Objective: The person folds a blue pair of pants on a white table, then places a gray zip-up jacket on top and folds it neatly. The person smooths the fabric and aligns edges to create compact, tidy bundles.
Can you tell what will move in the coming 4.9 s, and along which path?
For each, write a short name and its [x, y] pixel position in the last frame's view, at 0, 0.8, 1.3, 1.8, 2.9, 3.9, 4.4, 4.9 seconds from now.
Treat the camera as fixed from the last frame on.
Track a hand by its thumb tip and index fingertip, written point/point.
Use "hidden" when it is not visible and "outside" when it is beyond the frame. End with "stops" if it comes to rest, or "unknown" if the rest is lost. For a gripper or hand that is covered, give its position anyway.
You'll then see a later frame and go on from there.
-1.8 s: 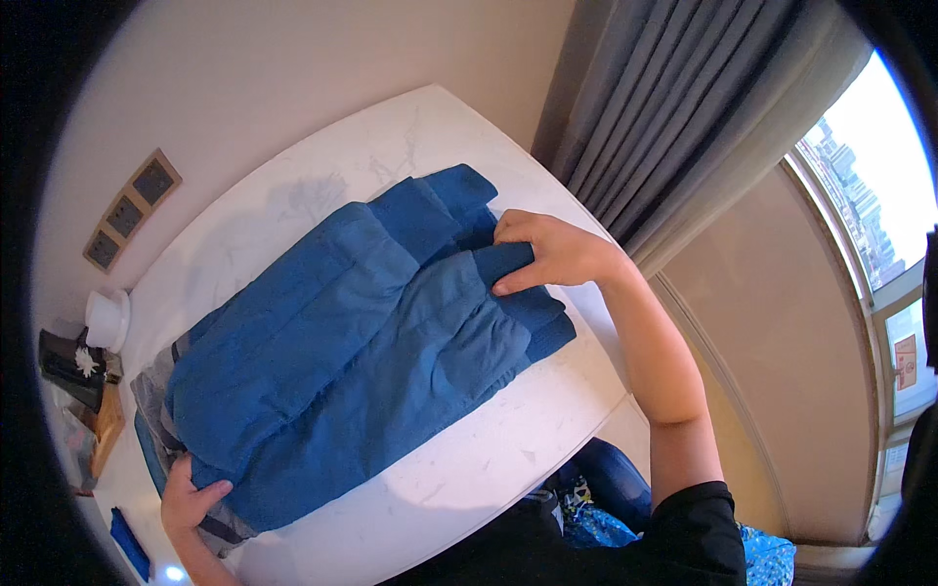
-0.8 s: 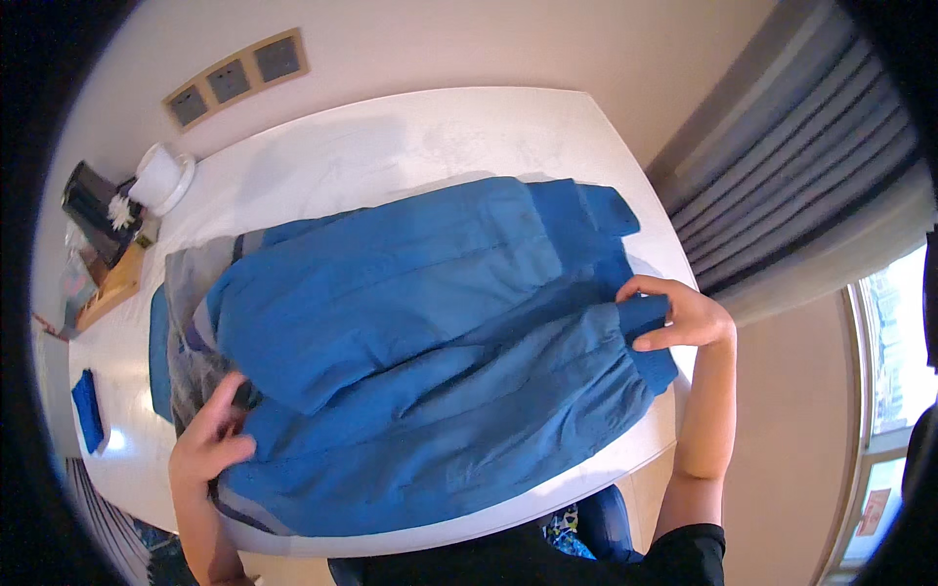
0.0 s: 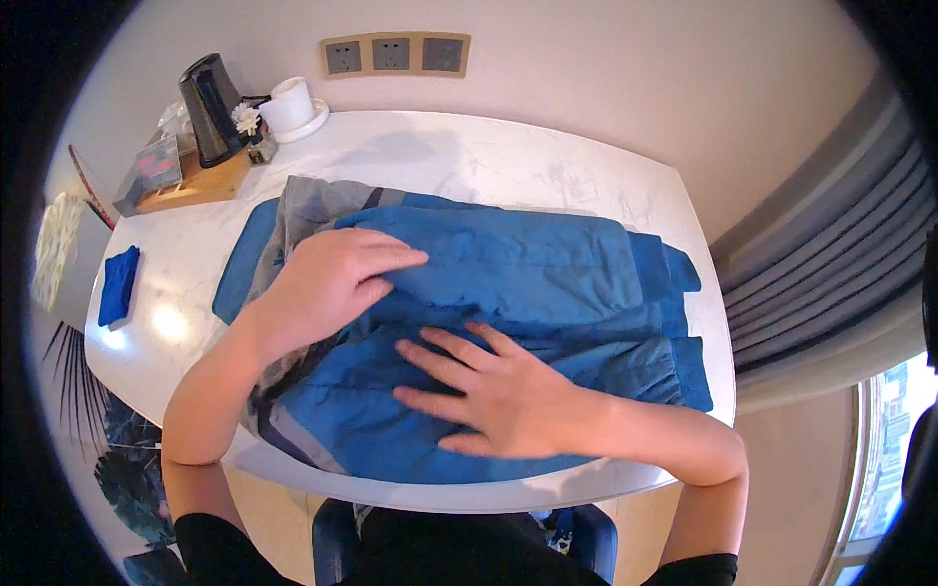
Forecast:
blue and gray jacket: [462, 334] [482, 326] [494, 338] [476, 328] [428, 337] [414, 329] [414, 328] [405, 335]
left hand: [374, 295]/[417, 263] [475, 336]/[497, 293] [463, 353]/[492, 308] [324, 307]/[392, 250] [285, 213]/[296, 171] [336, 229]/[343, 203] [302, 211]/[288, 176] [299, 216]/[302, 176]
right hand: [445, 443]/[404, 393] [439, 406]/[443, 346] [642, 270]/[650, 240] [656, 297]/[643, 266] [364, 320]/[355, 233] [397, 269]/[391, 214] [384, 273]/[390, 248] [396, 254]/[388, 216]

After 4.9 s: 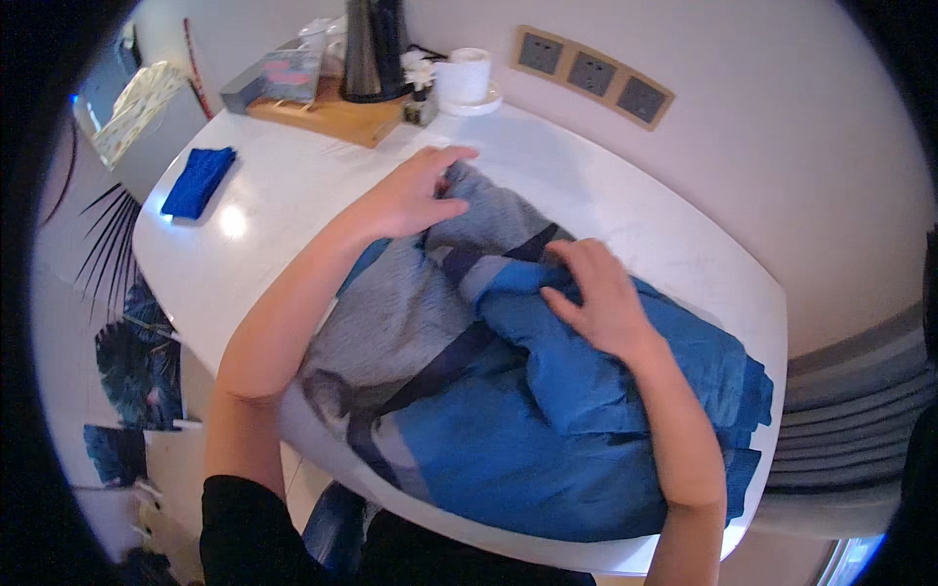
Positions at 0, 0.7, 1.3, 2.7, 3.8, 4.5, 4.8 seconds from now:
blue and gray jacket: [528, 374] [515, 361] [502, 362] [541, 372] [537, 368] [556, 373] [560, 375]
left hand: [457, 205]/[473, 164] [351, 434]/[377, 402] [354, 376]/[368, 348] [332, 447]/[332, 413] [394, 398]/[397, 363] [526, 444]/[566, 392] [510, 401]/[530, 380]
right hand: [550, 291]/[556, 250] [473, 496]/[451, 459] [525, 429]/[541, 427] [514, 535]/[499, 492] [519, 329]/[534, 327] [597, 319]/[595, 320] [589, 376]/[603, 341]

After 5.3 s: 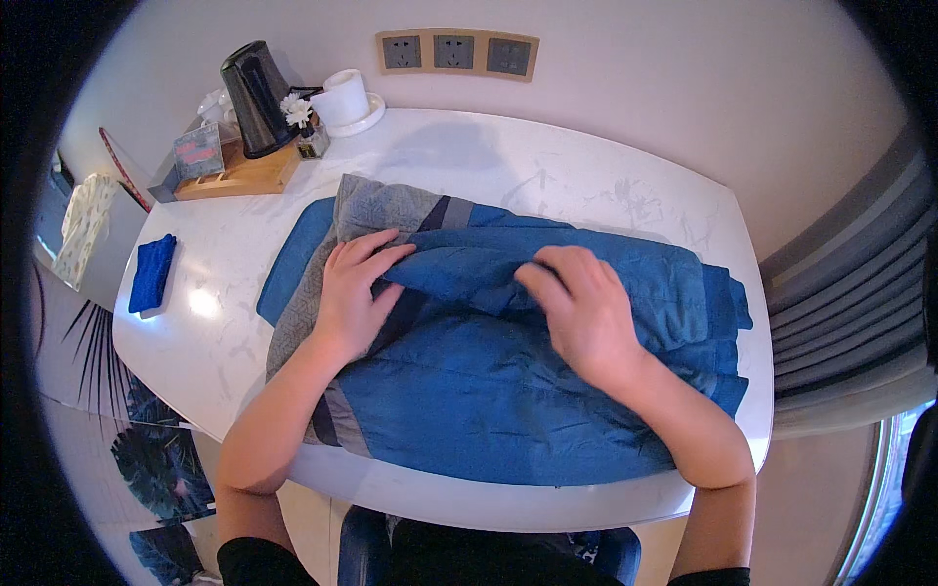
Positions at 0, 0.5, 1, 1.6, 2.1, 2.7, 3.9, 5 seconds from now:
blue and gray jacket: [491, 340] [491, 338] [493, 336] [505, 339] [565, 346] [553, 336] [537, 340] [551, 342]
left hand: [389, 291]/[407, 246] [391, 285]/[406, 254] [387, 291]/[398, 236] [367, 285]/[396, 272] [592, 263]/[609, 234] [590, 315]/[616, 270] unknown
right hand: [540, 306]/[523, 272] [535, 301]/[533, 276] [541, 329]/[537, 283] [512, 406]/[514, 361] [546, 340]/[552, 337] [604, 319]/[610, 295] [707, 287]/[715, 272] [712, 285]/[725, 291]

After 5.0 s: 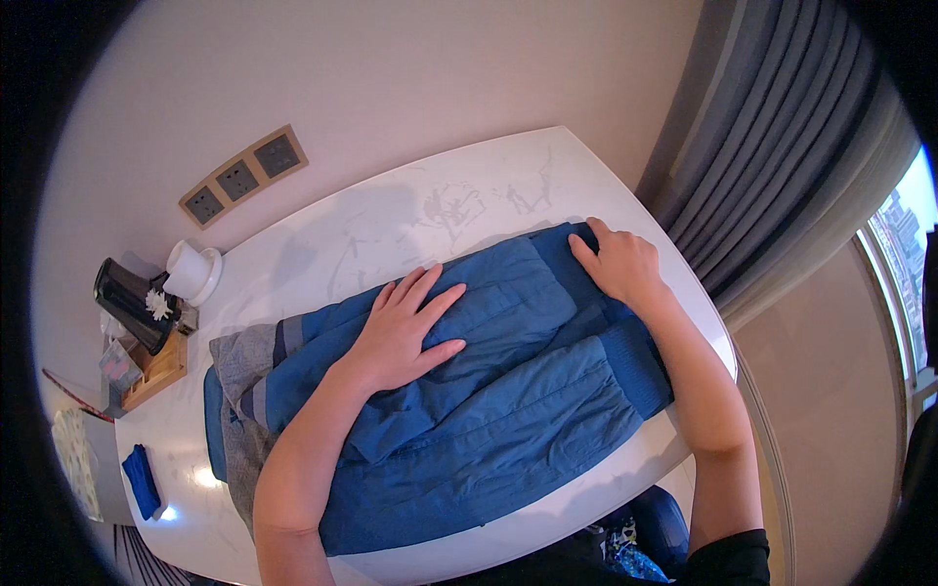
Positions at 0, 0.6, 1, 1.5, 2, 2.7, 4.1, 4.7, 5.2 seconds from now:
left hand: [457, 345]/[460, 287] [441, 339]/[450, 314] [429, 337]/[443, 315] [421, 344]/[435, 320] [442, 384]/[466, 310] [538, 460]/[563, 400] [530, 457]/[555, 401] [527, 454]/[552, 399] [525, 448]/[545, 395]
right hand: [572, 239]/[597, 232] [570, 238]/[591, 227] [584, 234]/[587, 231] [606, 248]/[617, 242] [550, 266]/[562, 228] [552, 258]/[564, 224] [576, 235]/[611, 260] [575, 247]/[570, 231] [612, 291]/[634, 269]

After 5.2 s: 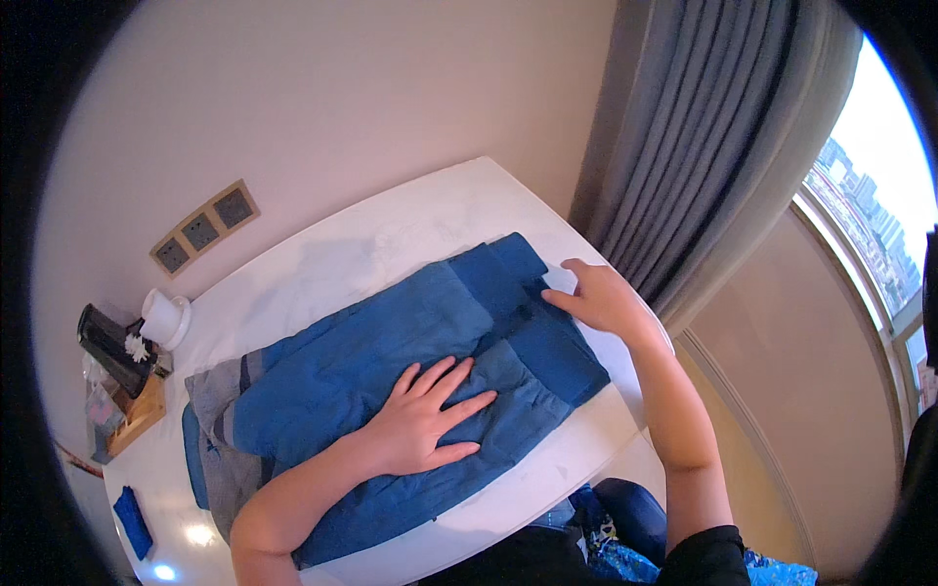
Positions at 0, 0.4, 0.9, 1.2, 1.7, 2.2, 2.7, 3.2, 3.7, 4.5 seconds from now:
blue and gray jacket: [393, 403] [390, 409] [386, 407] [373, 424] [373, 436] [372, 426] [384, 419] [383, 417] [384, 423] [360, 429]
left hand: [474, 450]/[487, 399] [470, 505]/[476, 441] [401, 524]/[431, 476] [434, 539]/[452, 486] [365, 432]/[368, 388] [414, 526]/[427, 496] [444, 541]/[451, 530] [446, 550]/[419, 541] outside [465, 568]/[503, 528]
right hand: [538, 297]/[560, 276] [548, 348]/[566, 334] [579, 345]/[605, 361] [589, 339]/[608, 341] [432, 437]/[446, 419] [420, 450]/[440, 432] [421, 451]/[440, 432] [419, 451]/[434, 432] [421, 450]/[437, 432] [428, 443]/[449, 426]

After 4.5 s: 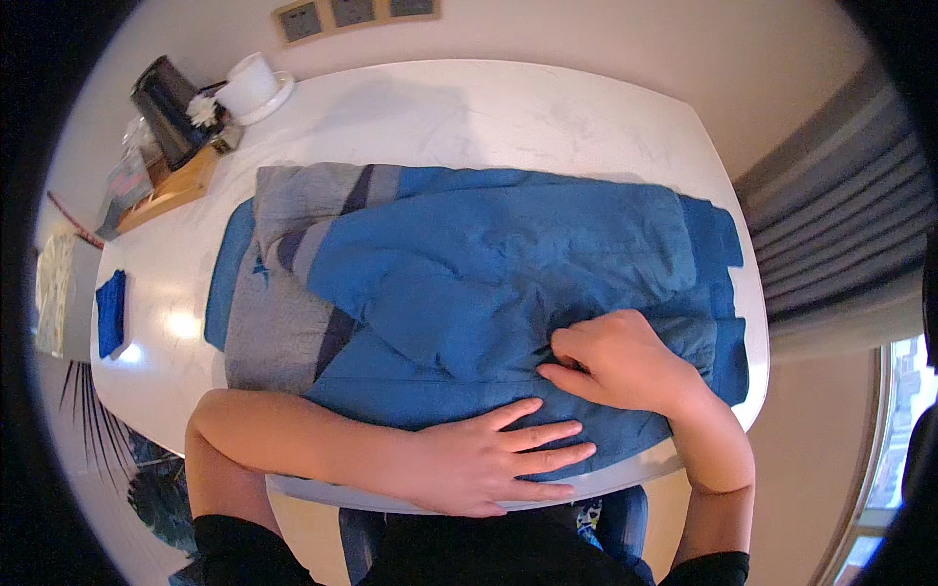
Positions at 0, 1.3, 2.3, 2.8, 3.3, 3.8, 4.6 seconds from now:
blue and gray jacket: [469, 315] [388, 349] [407, 334] [453, 304] [453, 314] [458, 304] [453, 318]
left hand: [499, 516]/[567, 493] [310, 488]/[299, 473] [321, 464]/[302, 436] [339, 246]/[344, 205] [329, 251]/[318, 197] [286, 215]/[277, 172] [297, 238]/[302, 211]
right hand: [547, 370]/[578, 363] [493, 430]/[484, 382] [405, 339]/[393, 299] [400, 229]/[382, 197] [404, 302]/[373, 267] [395, 318]/[383, 292] [420, 222]/[442, 160]

